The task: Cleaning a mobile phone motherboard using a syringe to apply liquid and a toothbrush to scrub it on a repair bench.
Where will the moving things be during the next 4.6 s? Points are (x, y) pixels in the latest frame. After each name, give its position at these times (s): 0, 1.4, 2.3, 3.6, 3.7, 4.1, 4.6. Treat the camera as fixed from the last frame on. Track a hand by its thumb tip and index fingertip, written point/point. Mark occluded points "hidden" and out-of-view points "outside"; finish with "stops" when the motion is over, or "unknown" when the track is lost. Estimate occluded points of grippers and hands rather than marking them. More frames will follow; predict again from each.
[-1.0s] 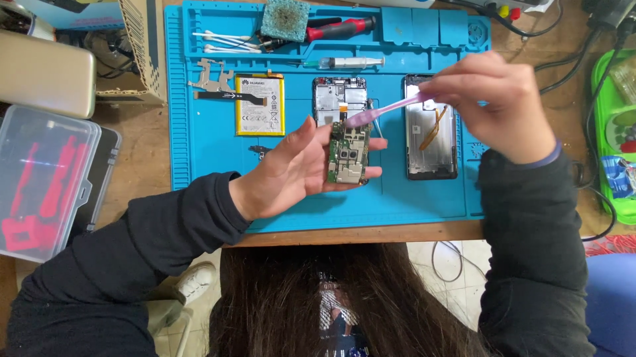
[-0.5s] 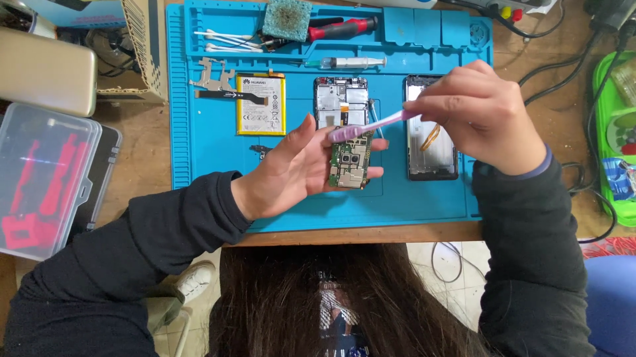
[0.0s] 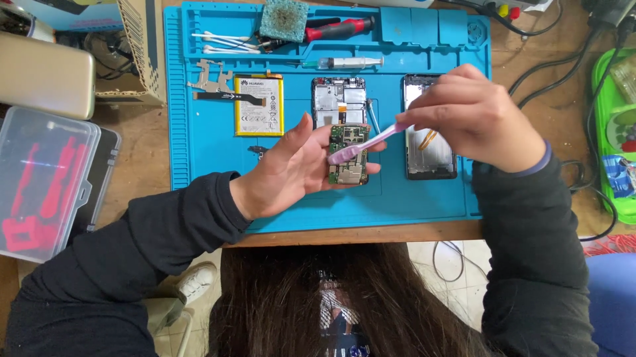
pink toothbrush: (374, 141) (388, 113) (383, 125) (377, 134) (383, 131) stops
green phone motherboard: (348, 155) (338, 163) (332, 163) stops
left hand: (307, 119)/(372, 124) (351, 177)/(356, 155) (351, 177)/(355, 166) (351, 179)/(356, 167) (352, 180)/(357, 163) (351, 179)/(355, 166) (352, 182)/(352, 170)
right hand: (420, 111)/(399, 124) (440, 99)/(425, 96) (440, 103)/(419, 111) (416, 119)/(404, 121) (431, 108)/(416, 116) (434, 105)/(422, 112) (428, 105)/(414, 111)

